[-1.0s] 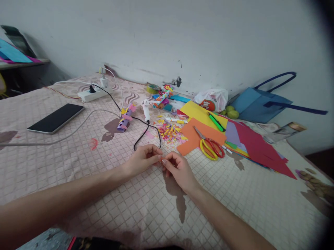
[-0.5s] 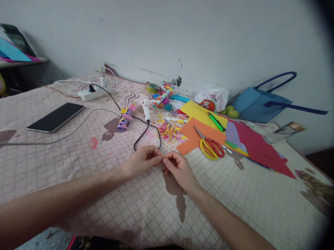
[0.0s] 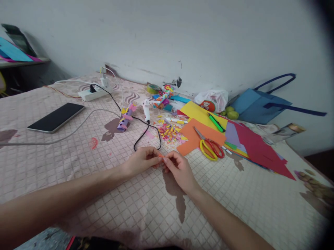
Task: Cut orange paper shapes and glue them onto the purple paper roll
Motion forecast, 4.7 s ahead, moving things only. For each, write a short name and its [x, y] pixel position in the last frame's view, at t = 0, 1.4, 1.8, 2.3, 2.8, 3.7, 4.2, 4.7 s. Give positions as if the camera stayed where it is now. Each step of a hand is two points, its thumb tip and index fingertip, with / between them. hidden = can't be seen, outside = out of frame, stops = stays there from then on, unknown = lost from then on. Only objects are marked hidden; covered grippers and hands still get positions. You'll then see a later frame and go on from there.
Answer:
left hand: [164, 159]/[161, 161] [161, 161]/[162, 164] [163, 157]/[161, 160] [163, 162]/[162, 163] [163, 159]/[160, 164] [162, 154]/[159, 160] [161, 157]/[157, 159] [161, 154]/[156, 157]

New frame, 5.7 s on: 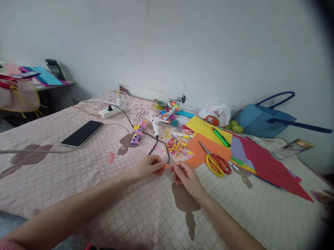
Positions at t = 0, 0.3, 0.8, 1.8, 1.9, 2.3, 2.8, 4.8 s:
small orange paper cutout: [166, 166] [151, 154] [139, 137] [141, 137] [141, 137] [140, 138] [140, 139] [139, 118]
white hot glue gun: [156, 124] [156, 124] [155, 122] [166, 137] [165, 139] [165, 141] [164, 141] [163, 127]
left hand: [167, 164]/[163, 167] [152, 153]/[149, 157] [140, 134]/[139, 138] [138, 137]/[139, 137] [138, 137]/[140, 138] [139, 139]/[142, 139] [139, 141]/[142, 140] [139, 117]/[137, 119]
right hand: [175, 166]/[173, 170] [168, 145]/[168, 146] [149, 127]/[153, 125] [163, 143]/[167, 156] [163, 145]/[167, 158] [162, 147]/[167, 158] [162, 149]/[166, 158] [163, 132]/[164, 133]

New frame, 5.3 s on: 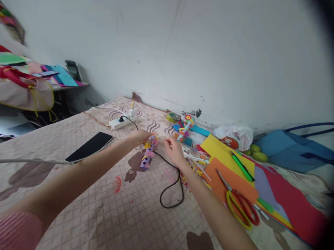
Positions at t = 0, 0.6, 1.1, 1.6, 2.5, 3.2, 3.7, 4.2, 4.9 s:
white hot glue gun: [179, 154] [180, 162] stops
decorated purple paper roll: [149, 153] [148, 153] [148, 153] [149, 155] [149, 156] [146, 156] [146, 157] [145, 158] [155, 171]
right hand: [166, 143]/[163, 143] [152, 135]/[152, 134] [154, 135]/[157, 138] [155, 136]/[157, 139] [154, 138]/[157, 139] [153, 137]/[157, 139] [155, 132]/[156, 139] [157, 131]/[157, 137] [197, 143]/[193, 145]

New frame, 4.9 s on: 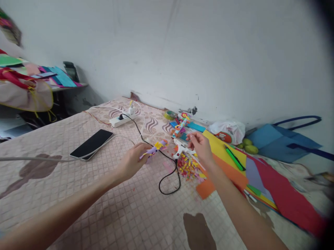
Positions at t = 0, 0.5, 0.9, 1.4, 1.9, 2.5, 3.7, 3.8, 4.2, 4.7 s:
white hot glue gun: [180, 149] [180, 149] [180, 149] [180, 149] [180, 149] [180, 149] [179, 148] [179, 148] [179, 146] [173, 139]
decorated purple paper roll: [153, 149] [159, 147] [159, 146] [158, 143] [157, 143] [151, 145] [145, 153] stops
left hand: [148, 155]/[154, 150] [157, 153]/[157, 141] [155, 150]/[156, 141] [151, 148]/[156, 135] [150, 148]/[154, 136] [149, 152]/[150, 141] [148, 154]/[144, 144] [147, 154]/[144, 144] [148, 155]/[144, 145] [143, 157]/[142, 146]
right hand: [191, 135]/[188, 137] [188, 147]/[185, 148] [188, 138]/[185, 140] [168, 143]/[167, 147] [173, 140]/[171, 143] [220, 132]/[220, 134] [175, 151]/[180, 155] [175, 151]/[180, 155] [183, 149]/[183, 154] [173, 145]/[174, 145]

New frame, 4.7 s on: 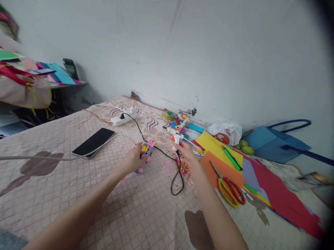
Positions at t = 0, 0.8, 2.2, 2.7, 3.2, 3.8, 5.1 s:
white hot glue gun: [175, 138] [167, 132] stops
right hand: [174, 144]/[175, 144] [166, 140]/[169, 136] [196, 183]/[191, 177] [210, 202]/[197, 201] [210, 192]/[208, 193] [206, 189]/[205, 181] [215, 177]/[213, 176]

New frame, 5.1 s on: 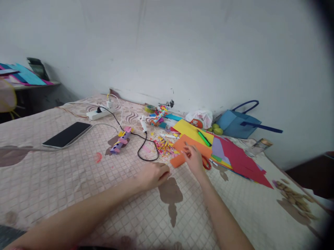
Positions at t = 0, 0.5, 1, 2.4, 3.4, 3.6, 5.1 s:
orange paper strip: [178, 160] [174, 162] [181, 157] [176, 152] [166, 153] [165, 150] [164, 158]
left hand: [169, 173]/[166, 176] [172, 178]/[170, 180] [164, 168]/[164, 171] [162, 171]/[165, 152] [163, 167]/[164, 164] [164, 163]/[163, 164] [164, 165]/[163, 164]
right hand: [183, 150]/[182, 150] [173, 164]/[176, 160] [187, 153]/[186, 154] [182, 161]/[179, 155] [170, 165]/[165, 155] [168, 167]/[164, 155] [168, 163]/[168, 165]

